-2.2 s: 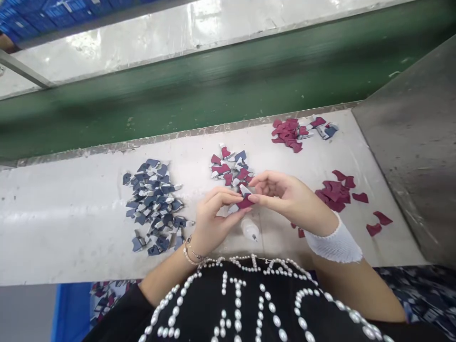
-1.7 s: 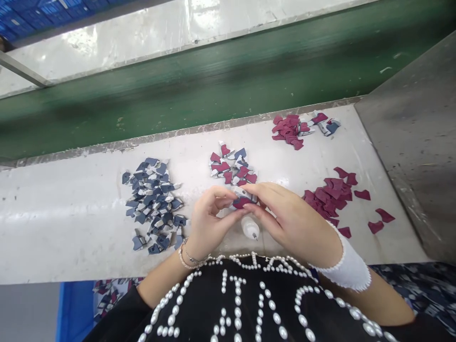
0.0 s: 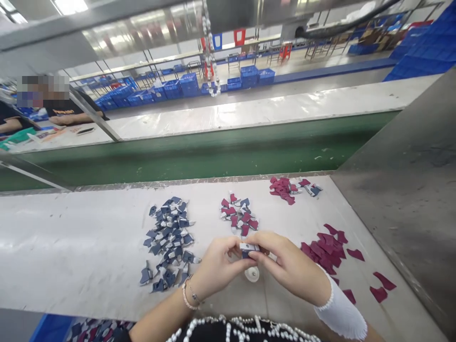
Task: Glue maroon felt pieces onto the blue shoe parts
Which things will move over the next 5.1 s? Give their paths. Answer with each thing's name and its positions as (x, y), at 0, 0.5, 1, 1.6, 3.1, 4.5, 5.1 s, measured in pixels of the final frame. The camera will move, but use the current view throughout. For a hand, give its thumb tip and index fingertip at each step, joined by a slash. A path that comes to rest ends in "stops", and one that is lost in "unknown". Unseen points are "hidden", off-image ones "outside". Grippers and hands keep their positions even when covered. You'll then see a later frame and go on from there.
translucent glue bottle: (252, 273) (252, 273) (254, 272) (268, 260) (270, 254) (268, 257) (272, 266)
blue and grey shoe part: (249, 249) (252, 226) stops
maroon felt piece: (249, 256) (253, 225) stops
left hand: (257, 258)/(246, 257) (220, 275)/(212, 296) (203, 314)/(201, 333) (182, 219)/(182, 214) (252, 265)/(241, 242) (247, 266)/(240, 243) (247, 265)/(240, 242)
right hand: (250, 250)/(239, 246) (255, 239)/(249, 228) (251, 290)/(238, 265) (267, 259)/(257, 246) (249, 256)/(256, 251) (246, 259)/(254, 256) (251, 267)/(260, 266)

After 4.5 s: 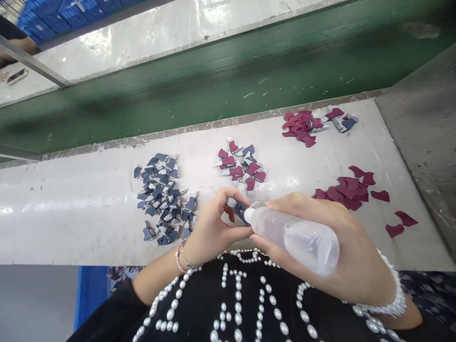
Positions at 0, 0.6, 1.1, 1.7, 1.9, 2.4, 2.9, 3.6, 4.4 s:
translucent glue bottle: (294, 237) (298, 248) (303, 249) (304, 247) (304, 248) (299, 243) (305, 237) (296, 233) (325, 239)
left hand: (254, 228)/(245, 204) (253, 226)/(245, 204) (251, 226)/(242, 204) (249, 227)/(241, 205) (249, 225)/(240, 204) (251, 220)/(237, 202) (257, 227)/(237, 204) (256, 228)/(240, 207) (256, 233)/(234, 202)
right hand: (256, 237)/(268, 232) (263, 247)/(278, 243) (265, 246)/(274, 243) (266, 246)/(278, 241) (266, 250)/(280, 243) (262, 242)/(274, 237) (267, 236)/(273, 224) (259, 232)/(267, 226) (277, 242)/(284, 221)

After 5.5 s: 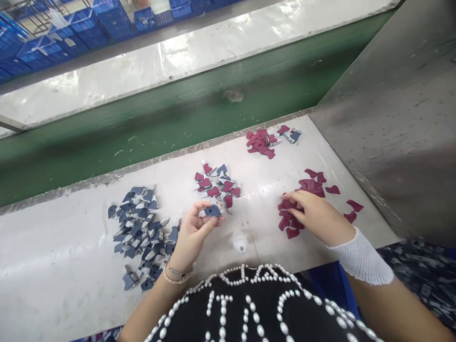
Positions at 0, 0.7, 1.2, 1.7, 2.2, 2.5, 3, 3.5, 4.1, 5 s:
translucent glue bottle: (240, 243) (240, 243) (240, 243) (240, 243) (240, 243) (240, 243) (240, 243) (240, 243) (265, 220) (248, 245)
blue and grey shoe part: (212, 210) (221, 210) (223, 210) (224, 218) (222, 217) (225, 221) (220, 229) (221, 230) (221, 232) hidden
maroon felt piece: (288, 201) (227, 214) (225, 215) (227, 224) (223, 223) (226, 227) hidden hidden (221, 234) hidden
blue and grey shoe part: hidden hidden hidden hidden hidden hidden hidden hidden (205, 226) (219, 230)
left hand: (217, 216)/(210, 206) (226, 217)/(218, 211) (229, 221)/(223, 213) (233, 229)/(225, 219) (228, 229)/(218, 217) (231, 230)/(225, 222) (233, 233)/(229, 229) (178, 235)/(174, 231) (209, 236)/(201, 211) (233, 244)/(220, 223)
right hand: (293, 206)/(282, 199) (231, 214)/(239, 214) (226, 215)/(237, 213) (225, 211)/(232, 224) (231, 221)/(220, 217) (237, 223)/(224, 223) (226, 229)/(227, 237) (246, 235)/(232, 218) (258, 233)/(247, 211) (224, 250)/(234, 243)

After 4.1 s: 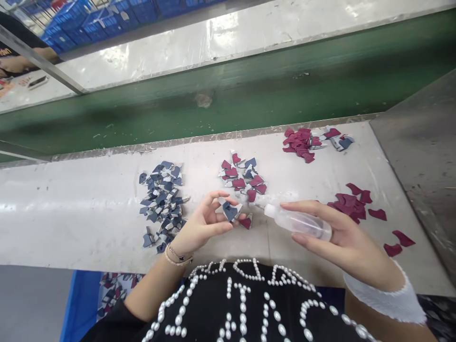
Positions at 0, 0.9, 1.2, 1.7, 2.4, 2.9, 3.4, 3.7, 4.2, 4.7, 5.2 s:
translucent glue bottle: (299, 222) (283, 241) (281, 237) (277, 240) (285, 247) (285, 245) (288, 248) (290, 251) (291, 246) (293, 237) (297, 238)
blue and grey shoe part: (230, 211) (243, 219) stops
left hand: (233, 222)/(228, 196) (254, 235)/(246, 212) (251, 234)/(246, 210) (249, 232)/(245, 210) (247, 230)/(245, 209) (246, 230)/(245, 209) (247, 230)/(244, 209) (249, 227)/(244, 207) (249, 225)/(243, 206) (252, 226)/(244, 206) (254, 228)/(244, 208)
right hand: (289, 232)/(280, 208) (255, 238)/(269, 235) (253, 233)/(265, 232) (251, 238)/(263, 234) (253, 246)/(267, 242) (254, 245)/(268, 243) (256, 248)/(269, 245) (257, 246)/(271, 245) (259, 244)/(275, 242) (262, 235)/(276, 230) (263, 237)/(275, 231)

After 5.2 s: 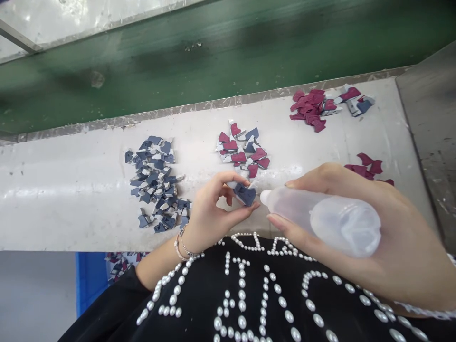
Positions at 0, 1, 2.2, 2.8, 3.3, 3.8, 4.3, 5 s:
translucent glue bottle: (322, 218) (348, 206) hidden hidden hidden hidden hidden hidden
blue and grey shoe part: (245, 194) (242, 194) (260, 215) (245, 204) (248, 204) (245, 206) (244, 206) (231, 207)
maroon felt piece: hidden hidden hidden hidden (308, 205) (305, 211) (258, 226) (230, 213)
left hand: (258, 206)/(247, 183) (254, 207)/(240, 183) (263, 230)/(262, 211) (250, 214)/(244, 201) (253, 215)/(244, 203) (251, 217)/(240, 205) (245, 215)/(239, 206) (232, 220)/(225, 212)
right hand: (274, 217)/(290, 209) (286, 207)/(313, 197) (315, 214)/(308, 199) (316, 211)/(305, 203) (312, 207)/(308, 207) (306, 210)/(304, 213) (263, 228)/(254, 217) (236, 213)/(247, 213)

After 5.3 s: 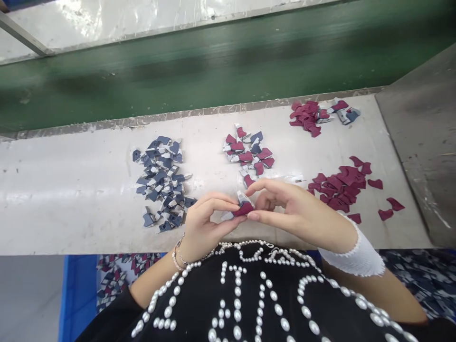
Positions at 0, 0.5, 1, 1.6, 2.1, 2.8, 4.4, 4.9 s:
maroon felt piece: (243, 209) (245, 218) (246, 220) (245, 214) (242, 205) (244, 218) hidden hidden
left hand: (244, 218)/(238, 210) (246, 228)/(241, 218) (244, 225)/(241, 216) (245, 220)/(243, 210) (242, 212)/(234, 203) (248, 217)/(242, 212) (194, 169)/(194, 159) (180, 156)/(175, 150)
right hand: (246, 210)/(246, 201) (252, 211)/(249, 219) (254, 211)/(249, 216) (251, 205)/(251, 216) (248, 206)/(240, 204) (252, 218)/(242, 217) unknown

